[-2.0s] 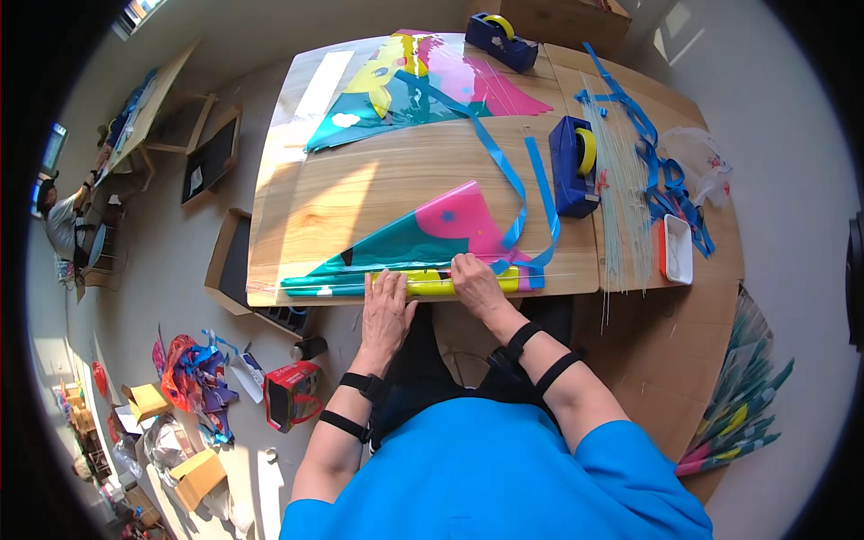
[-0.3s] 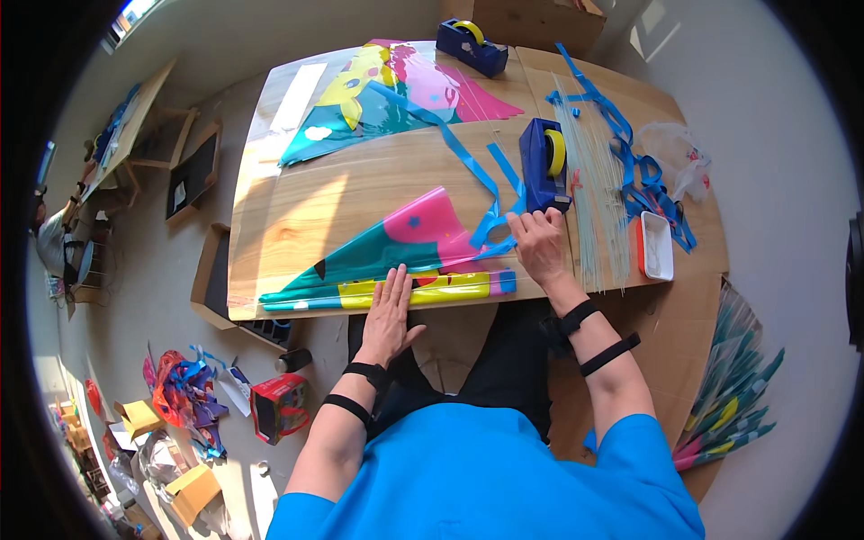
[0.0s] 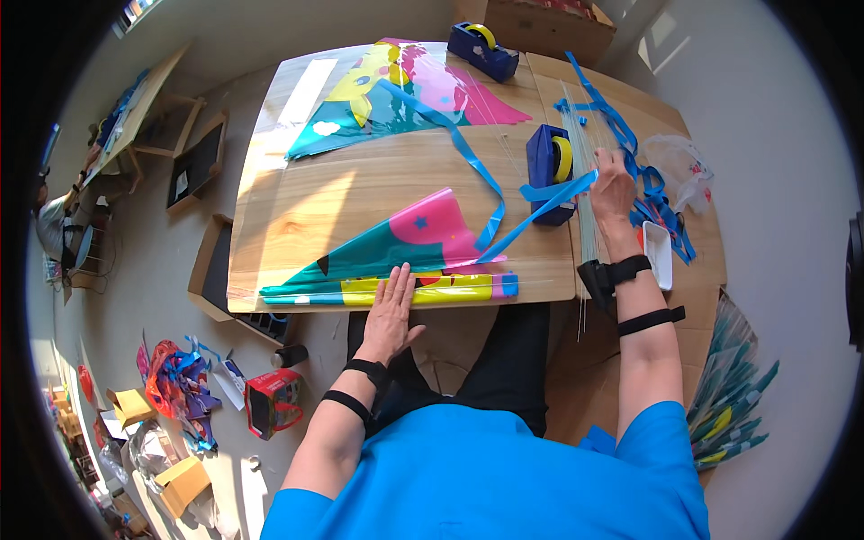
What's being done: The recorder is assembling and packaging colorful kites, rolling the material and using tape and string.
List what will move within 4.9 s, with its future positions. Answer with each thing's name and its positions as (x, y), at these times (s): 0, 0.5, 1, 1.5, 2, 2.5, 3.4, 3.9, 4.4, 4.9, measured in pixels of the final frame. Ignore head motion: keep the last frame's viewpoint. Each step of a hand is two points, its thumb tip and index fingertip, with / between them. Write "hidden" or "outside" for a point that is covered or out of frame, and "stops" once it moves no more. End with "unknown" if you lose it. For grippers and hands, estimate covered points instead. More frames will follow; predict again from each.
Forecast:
left hand: (423, 328)/(413, 274) (419, 330)/(411, 276) (415, 330)/(408, 276) (427, 326)/(408, 276) (430, 321)/(420, 276) (428, 323)/(417, 275) (423, 323)/(415, 274) (410, 318)/(416, 284) (415, 314)/(407, 272) (418, 311)/(407, 270)
right hand: (599, 163)/(598, 151) (628, 278)/(625, 260) (632, 195)/(626, 177) (493, 267)/(493, 263) (510, 231)/(520, 223) (505, 243)/(515, 248) (481, 225)/(490, 218) (480, 232)/(492, 225) (483, 237)/(493, 231) (499, 220)/(502, 220)

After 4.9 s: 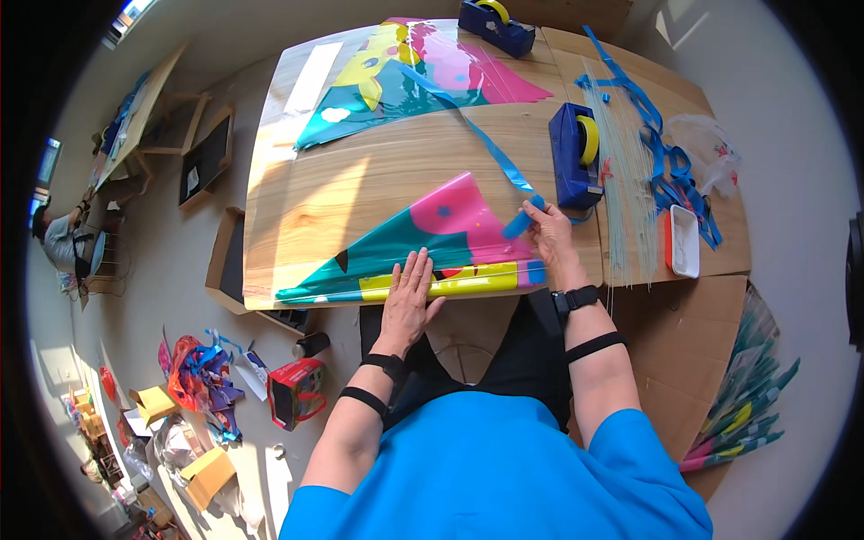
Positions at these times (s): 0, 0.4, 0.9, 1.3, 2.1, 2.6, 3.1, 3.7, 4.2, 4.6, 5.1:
left hand: (442, 300)/(430, 258) (442, 299)/(431, 257) (445, 284)/(414, 234) (426, 243)/(391, 225) (409, 238)/(410, 224) (398, 239)/(397, 228) (379, 228)/(389, 215) (385, 253)/(362, 232) (390, 252)/(365, 228) (358, 251)/(346, 236) (338, 248)/(350, 237)
right hand: (525, 204)/(528, 203) (573, 163)/(570, 150) (431, 203)/(422, 195) (401, 238)/(406, 229) (436, 219)/(419, 223) (522, 239)/(517, 221) (515, 257)/(510, 243) (506, 260)/(504, 246) stops

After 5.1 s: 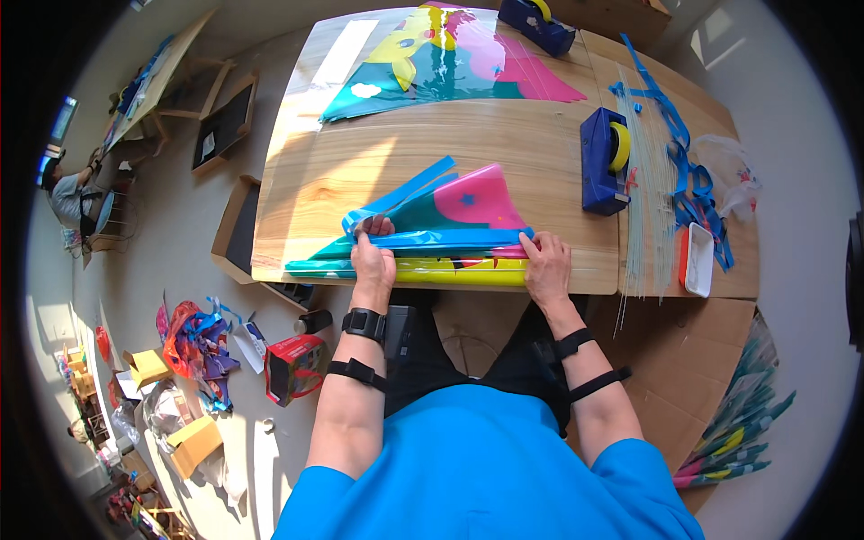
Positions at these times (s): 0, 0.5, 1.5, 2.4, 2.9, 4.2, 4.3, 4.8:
left hand: (356, 225)/(369, 215) (370, 230)/(363, 217) (374, 240)/(362, 216) (379, 248)/(366, 222) (380, 249)/(370, 217) (384, 255)/(380, 228) (383, 259)/(379, 228) (396, 269)/(406, 232)
right hand: (532, 255)/(525, 235) (542, 250)/(540, 228) (526, 251)/(523, 228) (456, 219)/(455, 214) (497, 233)/(490, 216) (470, 240)/(467, 236) stops

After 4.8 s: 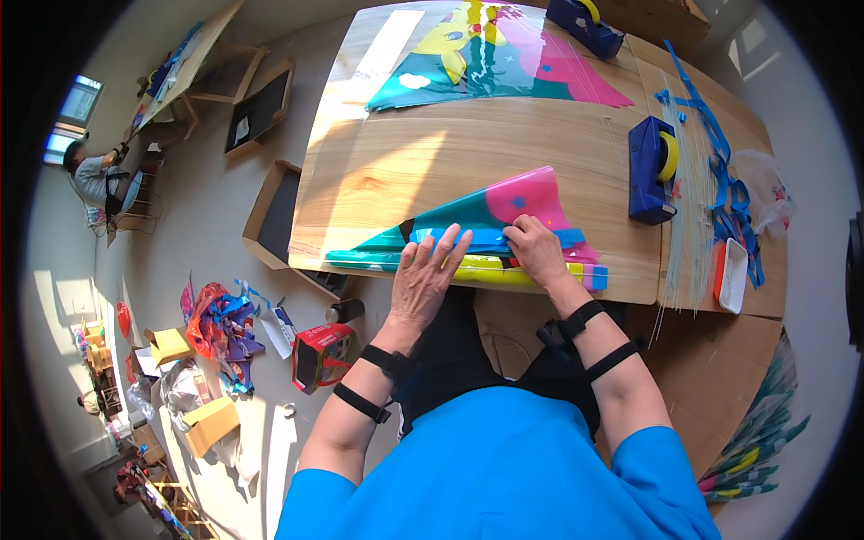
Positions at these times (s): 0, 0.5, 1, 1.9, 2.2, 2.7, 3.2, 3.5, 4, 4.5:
left hand: (442, 266)/(456, 229) (419, 250)/(417, 217) (407, 249)/(426, 221) (451, 273)/(430, 239) (444, 278)/(425, 238) (432, 278)/(419, 238) (413, 280)/(420, 247) (414, 272)/(423, 247) stops
right hand: (512, 239)/(509, 235) (512, 236)/(510, 235) (510, 247)/(514, 248) (507, 251)/(511, 245) (509, 262)/(512, 242) (514, 268)/(515, 242) (533, 286)/(526, 243) (537, 281)/(526, 249) (536, 275)/(530, 253) (540, 270)/(531, 254)

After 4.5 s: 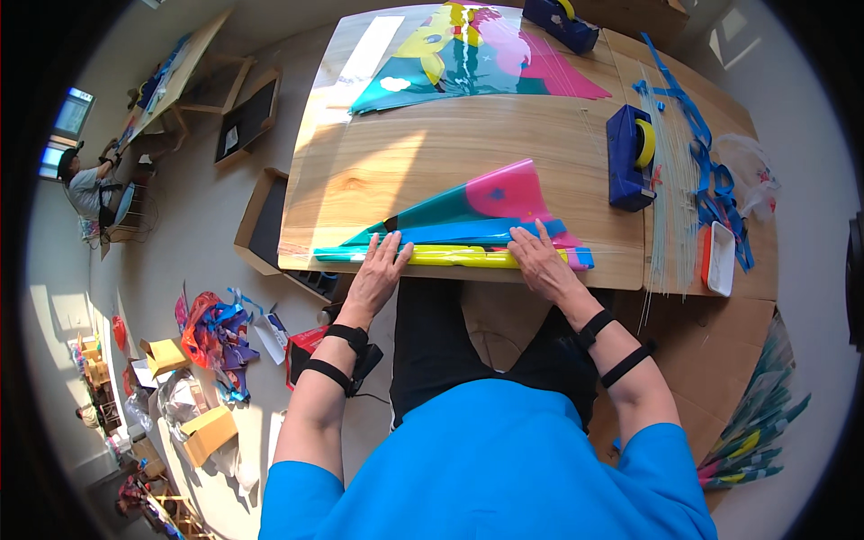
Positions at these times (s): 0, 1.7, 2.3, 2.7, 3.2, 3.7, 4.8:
teal, pink and yellow kite with blue tails: (459, 239) (449, 225) (457, 205) (461, 202) (465, 170) (459, 173) (461, 232)
left hand: (396, 264)/(404, 243) (421, 246)/(428, 220) (414, 210)/(414, 203) (442, 223)/(453, 200) (467, 204)/(485, 182) (480, 211)/(476, 205) (492, 261)/(493, 255)
right hand: (523, 262)/(514, 246) (513, 245)/(516, 220) (511, 207)/(524, 196) (505, 224)/(516, 198) (519, 181)/(520, 171) (518, 181)/(527, 170) (525, 264)/(526, 261)

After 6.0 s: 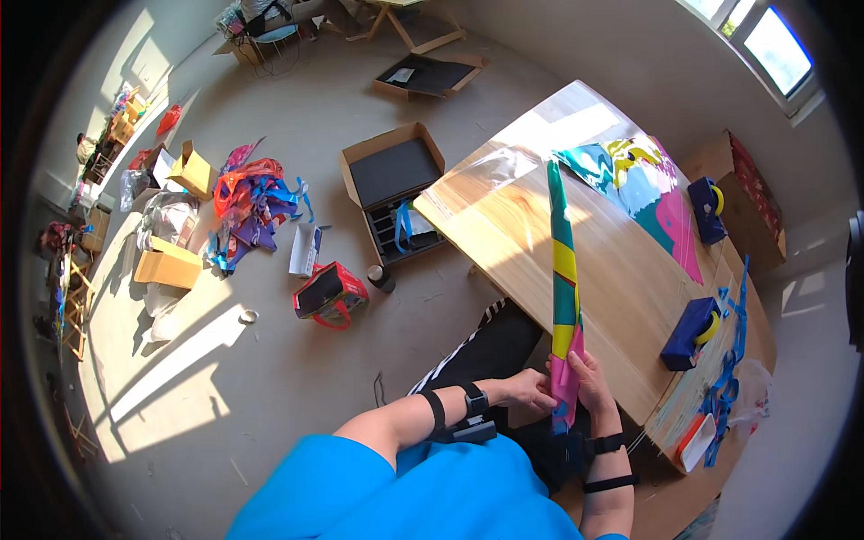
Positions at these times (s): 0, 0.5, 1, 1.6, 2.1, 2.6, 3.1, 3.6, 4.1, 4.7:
teal, pink and yellow kite with blue tails: (566, 300) (596, 278) (588, 287) (589, 395) (550, 467) (546, 466) (545, 464) (544, 456) (567, 409) (570, 361)
clear plastic sleeve: hidden (497, 166) (534, 193) (563, 255) (567, 257) (570, 261) (574, 268) (579, 266) (596, 295) (593, 266)
left hand: (555, 402)/(558, 398) (464, 221)/(463, 198) (518, 268)/(508, 247) (538, 330)/(551, 302) (538, 340)/(555, 323) (556, 338)/(556, 334) (561, 347)/(559, 344) (569, 346)/(568, 342) (569, 409)/(569, 406) (578, 373)/(575, 378)
right hand: (573, 350)/(560, 348) (582, 340)/(577, 333) (577, 342)/(575, 336) (593, 466)/(584, 465) (546, 534)/(540, 529) (542, 534)/(537, 531) (543, 532)/(535, 529) (539, 524)/(529, 521) (557, 457)/(557, 455) (560, 396)/(570, 397)

